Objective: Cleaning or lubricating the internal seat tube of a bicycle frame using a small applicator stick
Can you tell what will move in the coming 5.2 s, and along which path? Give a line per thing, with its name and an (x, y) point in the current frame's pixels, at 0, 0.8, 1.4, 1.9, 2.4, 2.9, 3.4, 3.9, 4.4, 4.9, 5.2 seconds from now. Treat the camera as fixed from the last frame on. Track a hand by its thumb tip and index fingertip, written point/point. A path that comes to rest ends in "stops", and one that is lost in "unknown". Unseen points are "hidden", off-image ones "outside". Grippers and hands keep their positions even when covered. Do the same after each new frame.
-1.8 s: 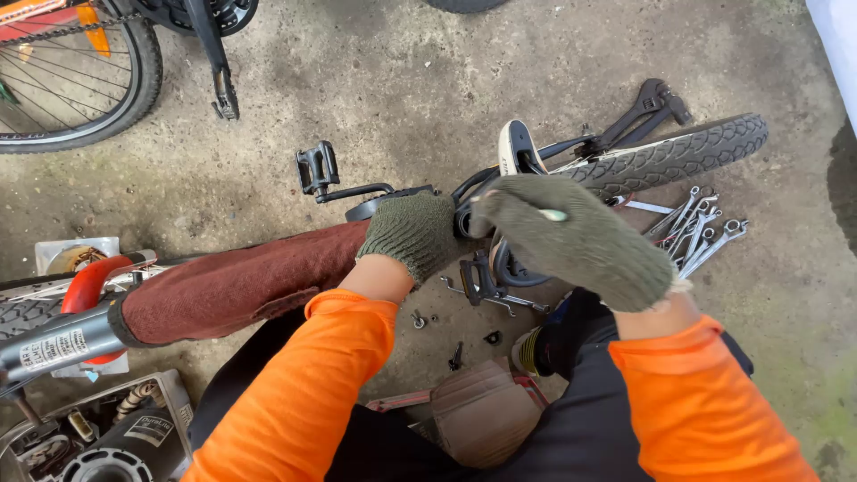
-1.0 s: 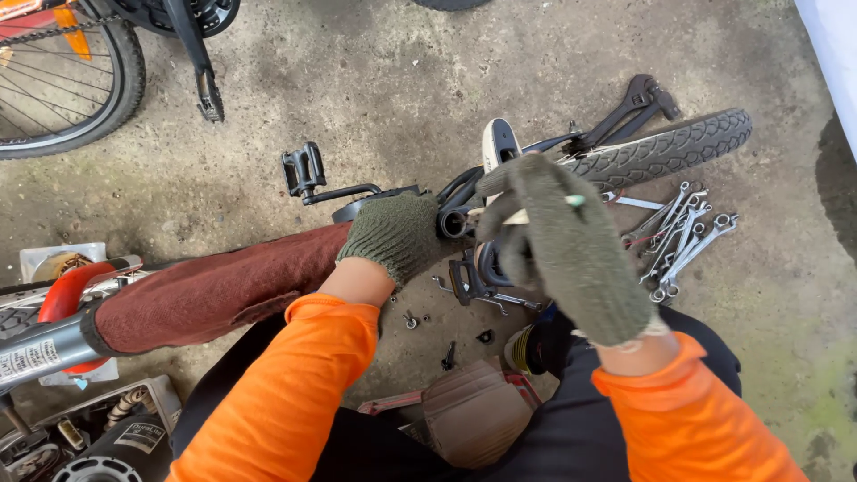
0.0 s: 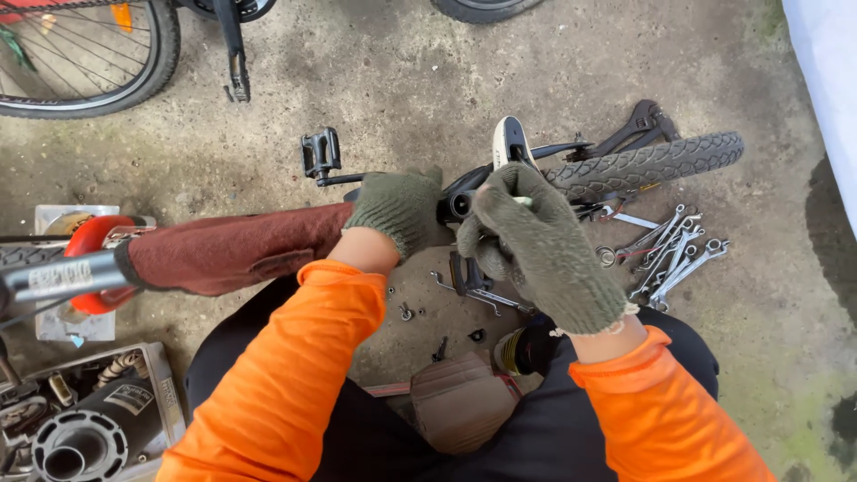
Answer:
white and green toothbrush: (520, 201) (476, 241) (484, 240) (495, 212) (503, 225) (530, 221) (563, 259) (668, 315) (574, 277) (511, 250) (514, 245)
small bicycle with maroon frame cover: (295, 238) (306, 267) (311, 268) (331, 248) (328, 238) (337, 233) (340, 232) (350, 240) (355, 223) (353, 225) (344, 233)
left hand: (449, 219)/(429, 170) (323, 279)/(275, 213) (329, 279)/(277, 219) (344, 253)/(291, 201) (338, 243)/(281, 198) (344, 253)/(294, 210) (343, 259)/(297, 223) (364, 268)/(304, 228) (363, 251)/(297, 224) stops
right hand: (484, 191)/(485, 208) (481, 236)/(472, 223) (494, 226)/(477, 218) (512, 188)/(490, 192) (506, 210)/(499, 196) (515, 221)/(515, 199) (590, 249)/(571, 245) (755, 313)/(697, 303) (606, 280)/(613, 261) (524, 250)/(524, 243) (524, 239)/(533, 224)

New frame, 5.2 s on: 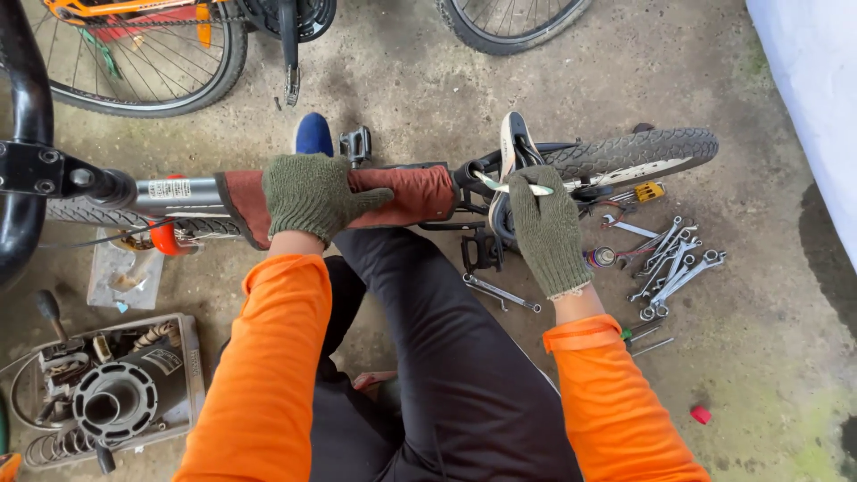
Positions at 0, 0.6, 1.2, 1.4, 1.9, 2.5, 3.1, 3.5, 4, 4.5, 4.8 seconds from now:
white and green toothbrush: (506, 187) (510, 191) (516, 184) (514, 179) (501, 191) (503, 195) (502, 200) (496, 195) (514, 196) (492, 197) (507, 200)
small bicycle with maroon frame cover: (372, 185) (372, 186) (381, 181) (339, 198) (358, 201) (359, 211) stops
left hand: (389, 199)/(335, 181) (385, 206)/(332, 191) (395, 208)/(360, 149) (464, 208)/(459, 148) (472, 197)/(470, 171) (475, 202)/(475, 174) (478, 217)/(467, 176) (476, 213)/(469, 181) stops
right hand: (514, 180)/(522, 173) (524, 187)/(520, 179) (544, 183)/(537, 185) (524, 168)/(516, 171) (521, 198)/(511, 194) (517, 195)/(512, 185) (519, 194)/(514, 178) (510, 194)/(508, 181) (530, 190)/(530, 174) (499, 195)/(502, 186) (522, 192)/(523, 179)

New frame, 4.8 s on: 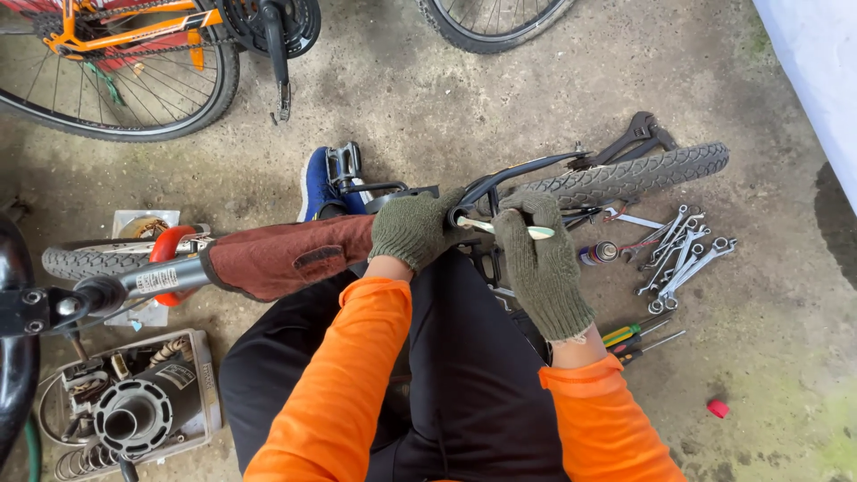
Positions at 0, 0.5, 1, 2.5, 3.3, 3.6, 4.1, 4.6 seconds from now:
white and green toothbrush: (490, 228) (479, 235) (481, 228) (501, 242) (488, 243) (481, 240) (483, 252) (476, 236)
right hand: (505, 218)/(506, 205) (492, 231)/(490, 216) (498, 216)/(495, 205) (519, 243)/(513, 231) (497, 247)/(490, 236) (486, 256)/(481, 243) (483, 274)/(480, 262) (481, 247)/(476, 241)

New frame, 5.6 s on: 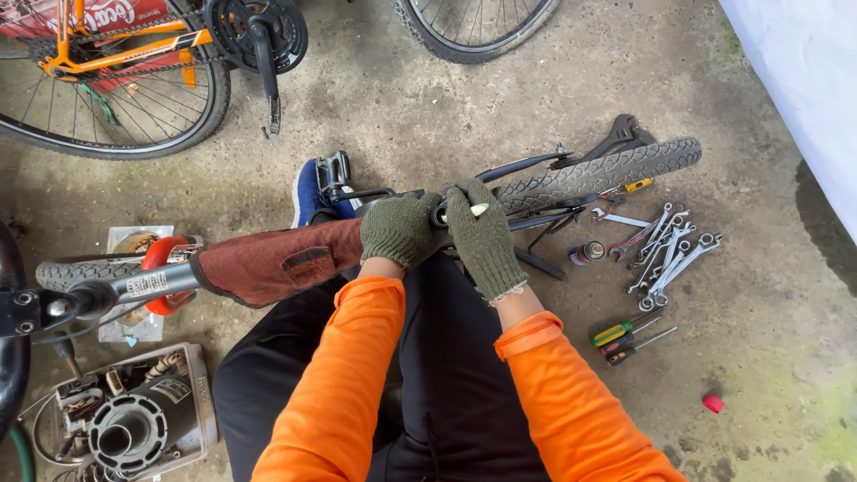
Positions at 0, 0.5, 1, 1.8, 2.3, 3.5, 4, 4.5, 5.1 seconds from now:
white and green toothbrush: (478, 209) (451, 219) (455, 225) (455, 223) (453, 224) (459, 236) (478, 234) (488, 249) (477, 252)
right hand: (446, 182)/(450, 184) (436, 201)/(435, 194) (435, 220)/(443, 201) (446, 226)/(453, 211) (441, 227)/(447, 210) (454, 236)/(470, 232) (485, 260)/(496, 248) (502, 275)/(508, 251) (496, 278)/(491, 257)

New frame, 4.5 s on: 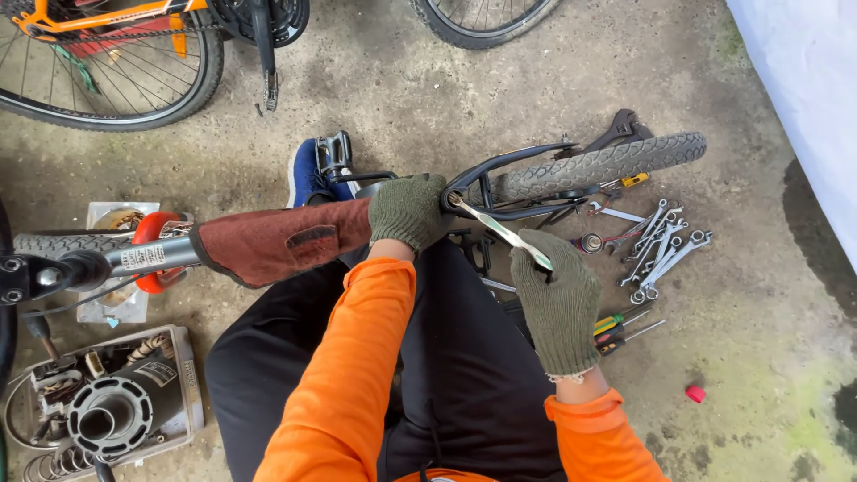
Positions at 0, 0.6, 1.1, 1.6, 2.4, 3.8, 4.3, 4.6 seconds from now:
white and green toothbrush: (505, 232) (493, 234) (477, 222) (474, 217) (472, 233) (469, 215) (476, 221) (460, 207)
right hand: (519, 258)/(526, 234) (513, 261)/(506, 239) (481, 260)/(485, 236) (474, 248)/(481, 239) (478, 263)/(489, 238) (472, 255)/(473, 233) (481, 253)/(486, 240) (464, 244)/(461, 225)

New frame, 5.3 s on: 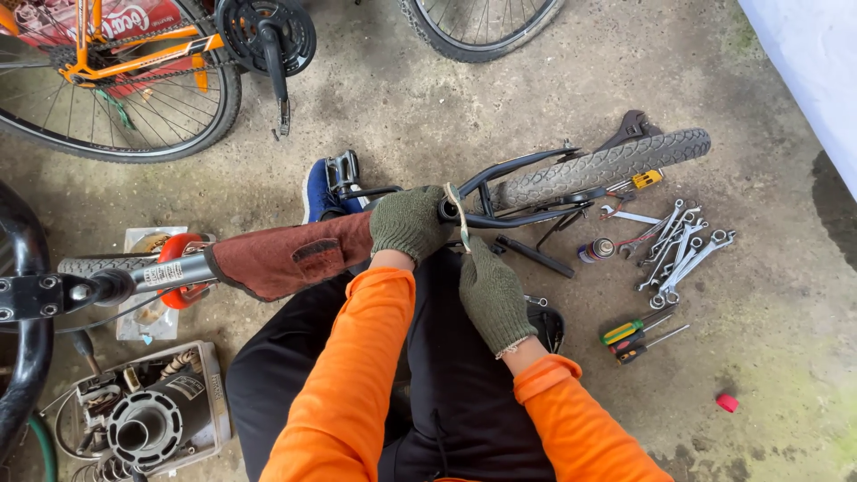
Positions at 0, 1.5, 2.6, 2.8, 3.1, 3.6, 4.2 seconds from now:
white and green toothbrush: (462, 220) (461, 215) (462, 226) (493, 225) (467, 225) (484, 232) (478, 234)
right hand: (464, 254)/(465, 240) (462, 247)/(463, 245) (461, 262)/(464, 247) (491, 258)/(499, 243) (465, 253)/(470, 244) (488, 271)/(475, 271) (468, 235)/(477, 221)

